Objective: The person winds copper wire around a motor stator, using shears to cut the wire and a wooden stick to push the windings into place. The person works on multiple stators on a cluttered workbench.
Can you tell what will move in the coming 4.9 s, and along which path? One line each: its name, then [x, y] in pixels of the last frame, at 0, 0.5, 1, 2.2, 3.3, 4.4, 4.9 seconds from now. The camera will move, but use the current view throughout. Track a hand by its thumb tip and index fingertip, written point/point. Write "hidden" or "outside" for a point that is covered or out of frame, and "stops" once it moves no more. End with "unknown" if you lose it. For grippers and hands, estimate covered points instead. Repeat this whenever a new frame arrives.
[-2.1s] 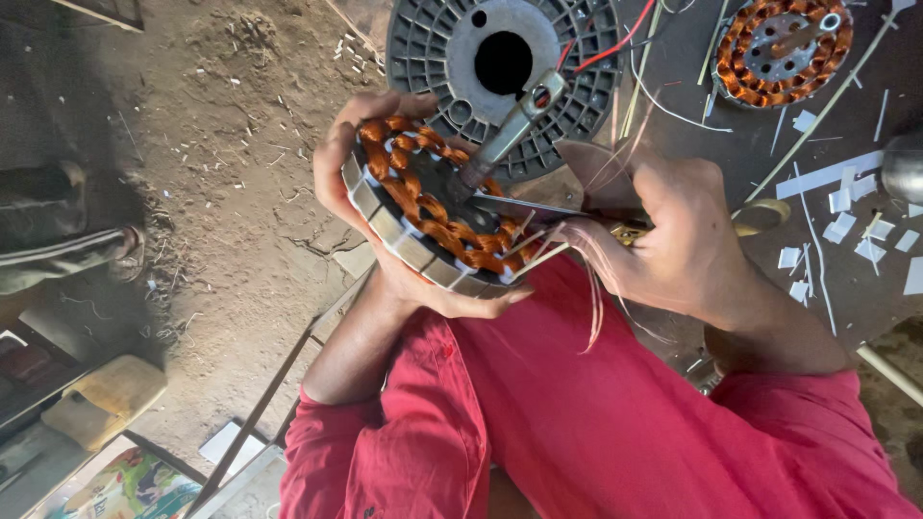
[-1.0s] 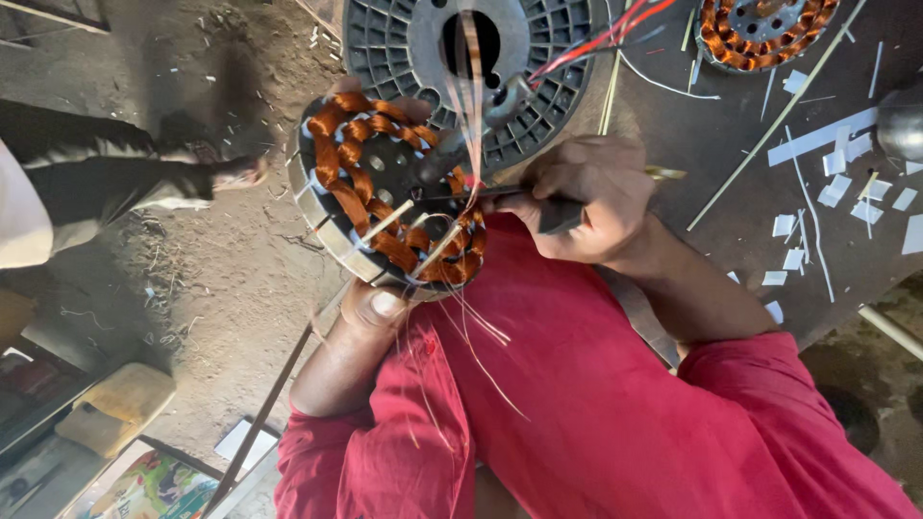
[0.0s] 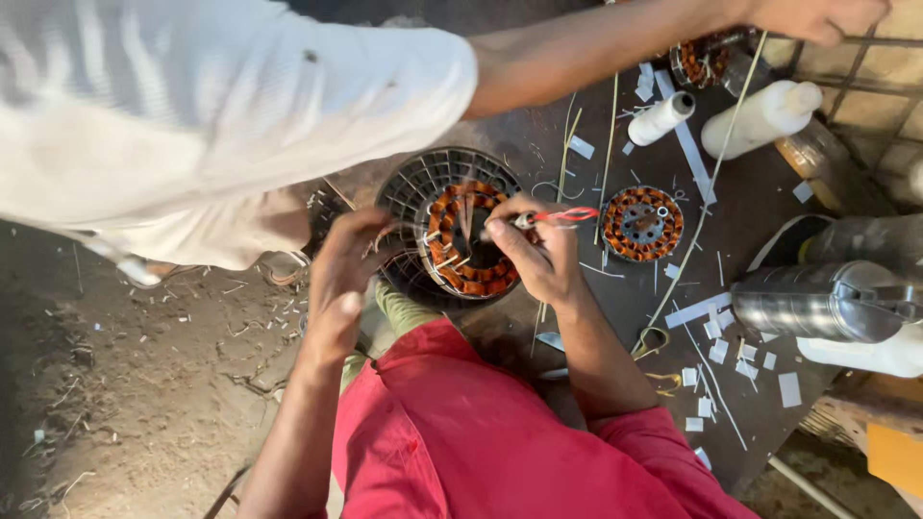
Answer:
large copper-wound stator with red leads: [473, 239] [455, 214] [454, 207] [448, 208] [449, 209] [452, 216] [457, 216]
left hand: [360, 300]/[384, 216] outside outside [347, 236]/[298, 205] [445, 311]/[388, 273] [450, 277]/[424, 202] [446, 230]/[442, 218]
right hand: [493, 220]/[491, 222] [454, 201]/[461, 196] [447, 198]/[464, 196] [484, 207]/[463, 184] [478, 209]/[463, 194] [490, 208]/[468, 192] [489, 210]/[469, 193]

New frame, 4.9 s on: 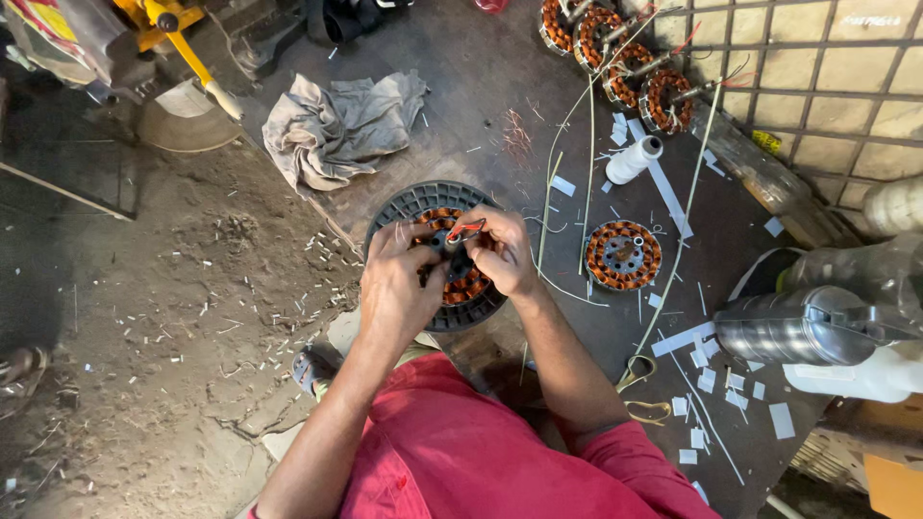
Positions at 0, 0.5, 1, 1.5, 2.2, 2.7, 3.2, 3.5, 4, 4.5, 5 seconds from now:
left hand: [440, 269]/[437, 259] [436, 269]/[438, 254] [436, 272]/[435, 249] [442, 285]/[439, 269] [448, 285]/[442, 274] [455, 293]/[446, 279] [447, 318]/[415, 234] [452, 308]/[413, 245] [451, 306]/[416, 248] [451, 311]/[416, 248] [455, 302]/[420, 245]
right hand: [479, 252]/[461, 236] [444, 245]/[444, 231] [456, 240]/[451, 233] [454, 246]/[452, 240] [459, 259]/[453, 250] [450, 292]/[449, 275] [444, 294]/[446, 285] [444, 299]/[447, 290] [445, 300]/[449, 291] [448, 300]/[453, 295] [451, 298]/[448, 288]

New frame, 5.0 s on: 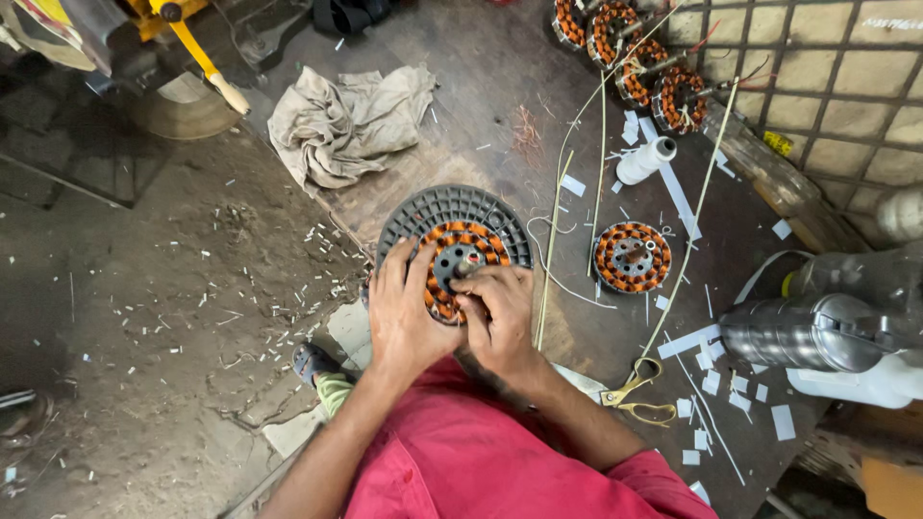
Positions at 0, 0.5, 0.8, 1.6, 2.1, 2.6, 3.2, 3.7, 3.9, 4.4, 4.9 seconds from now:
left hand: [464, 300]/[431, 242] [458, 302]/[429, 248] [456, 302]/[429, 247] [409, 291]/[435, 281] [474, 305]/[469, 299] [472, 302]/[468, 291] [467, 301]/[460, 297] [465, 311]/[458, 308] [463, 322]/[458, 318] [468, 303]/[461, 297] [470, 330]/[459, 328]
right hand: [461, 297]/[458, 288] [460, 304]/[460, 300] [462, 303]/[457, 302] [472, 303]/[476, 293] [489, 293]/[497, 289] [468, 301]/[474, 292] [477, 302]/[480, 294] [480, 292]/[486, 286] [489, 283]/[493, 280] [470, 309]/[481, 292] [495, 273]/[497, 270]

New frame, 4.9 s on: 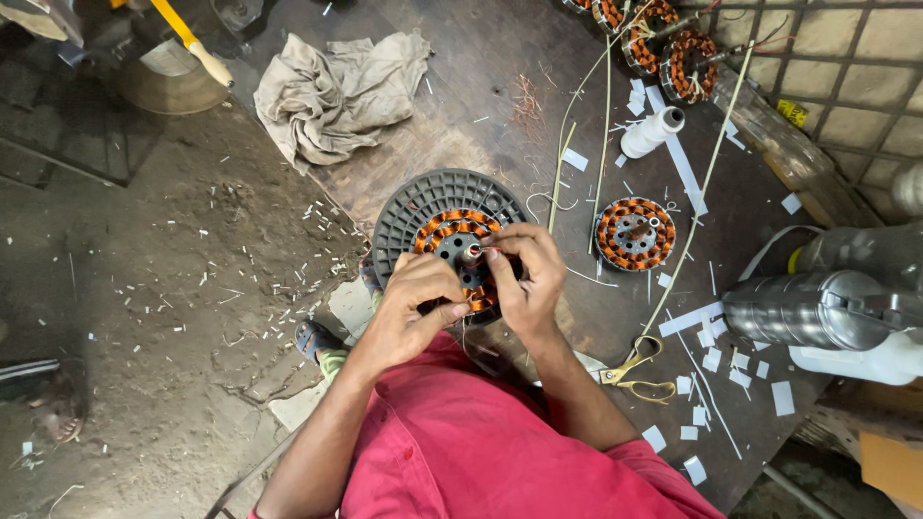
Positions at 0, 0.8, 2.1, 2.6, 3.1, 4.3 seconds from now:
left hand: [469, 309]/[458, 307] [454, 309]/[446, 307] [436, 266]/[438, 266] [445, 296]/[452, 268] [420, 280]/[423, 268] [425, 268]/[422, 258]
right hand: [494, 251]/[496, 248] [491, 256]/[494, 254] [451, 313]/[451, 305] [456, 294]/[465, 287] [491, 291]/[498, 288] [489, 315]/[504, 293]

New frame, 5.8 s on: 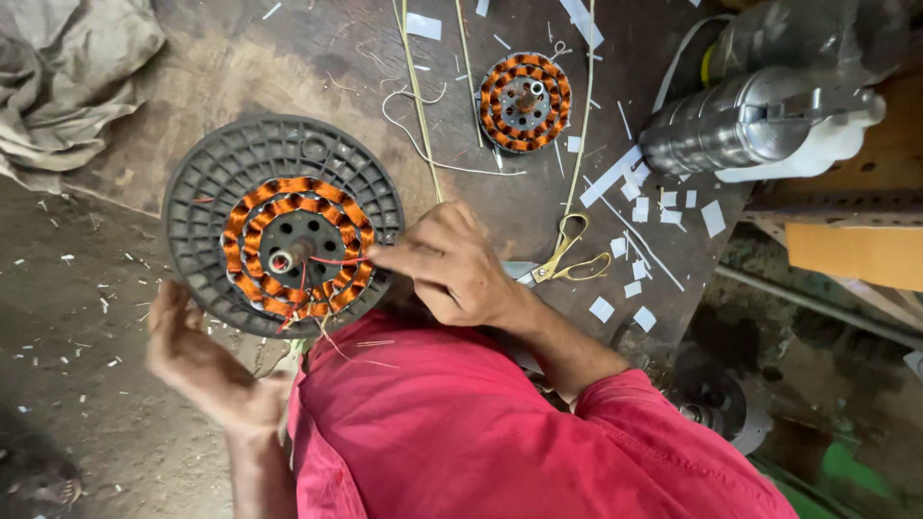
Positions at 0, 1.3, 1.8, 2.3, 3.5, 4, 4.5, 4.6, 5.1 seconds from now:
brass-handled shears: [542, 272] [542, 272] [542, 272] [542, 272] [542, 272] [542, 272] [542, 272] [535, 282] [491, 288]
long cream insulation sleeve: [588, 94] [588, 94] [588, 94] [588, 94] [478, 105] [421, 122] [442, 54] [448, 56] [455, 69]
short cream insulation sleeve: [420, 101] [420, 101] [420, 101] [420, 101] [418, 130] [408, 147] [396, 129] [397, 133] [400, 140]
left hand: [285, 366]/[167, 316] [452, 262]/[425, 233] [436, 244]/[417, 225] [429, 240]/[421, 223] [409, 227]/[414, 219] [403, 242]/[412, 241] [390, 238]/[394, 237] [390, 239]/[395, 244] [389, 247]/[392, 242]
right hand: [417, 278]/[379, 247] [479, 139]/[484, 112] [466, 136]/[465, 109] [458, 129]/[470, 93] [449, 160]/[454, 143] [408, 164]/[413, 155] [489, 254]/[484, 221] [539, 293]/[518, 261] [505, 304]/[499, 269]

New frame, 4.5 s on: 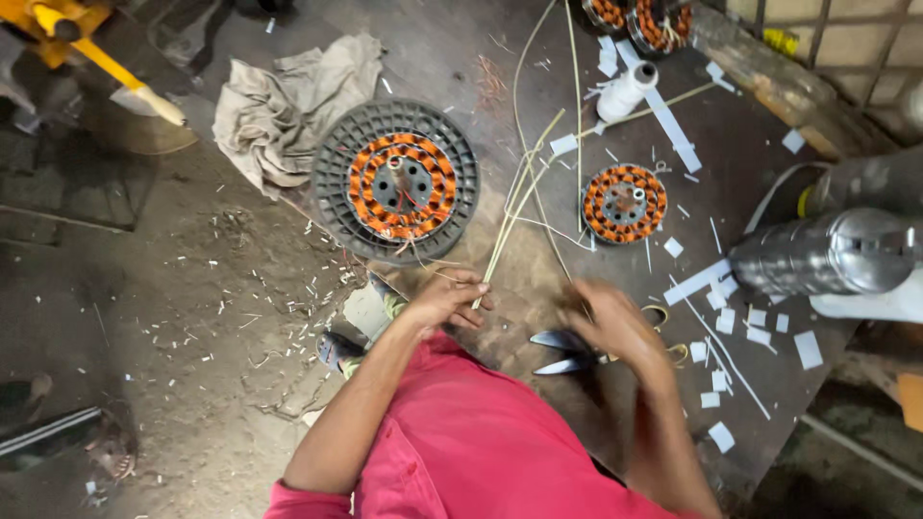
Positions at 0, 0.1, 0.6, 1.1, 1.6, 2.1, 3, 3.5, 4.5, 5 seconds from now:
brass-handled shears: [606, 350] [607, 356] [564, 349] [558, 351] [560, 351] [510, 336] [558, 333] [537, 327] stops
long cream insulation sleeve: [562, 154] [567, 156] [570, 167] [575, 169] [559, 182] [558, 197] [536, 202] [525, 206] [533, 208] [544, 227]
short cream insulation sleeve: [513, 202] [514, 205] [514, 211] [515, 212] [513, 210] [518, 225] [500, 224] [494, 222] [506, 227] [520, 235]
left hand: [486, 287]/[488, 289] [485, 287]/[487, 295] [483, 294]/[485, 293] [481, 297]/[482, 294] [464, 297]/[466, 297] [463, 315]/[465, 321] [454, 280]/[452, 275] [457, 293]/[457, 283] [464, 311]/[463, 312] [470, 317]/[473, 306]
right hand: [568, 318]/[569, 290] [608, 371]/[593, 336] [574, 370]/[574, 336] [578, 365]/[578, 359] [589, 375]/[599, 380] [517, 362]/[518, 360] [585, 346]/[585, 363] [547, 351]/[562, 361] [549, 363]/[558, 367] [544, 353]/[548, 358]

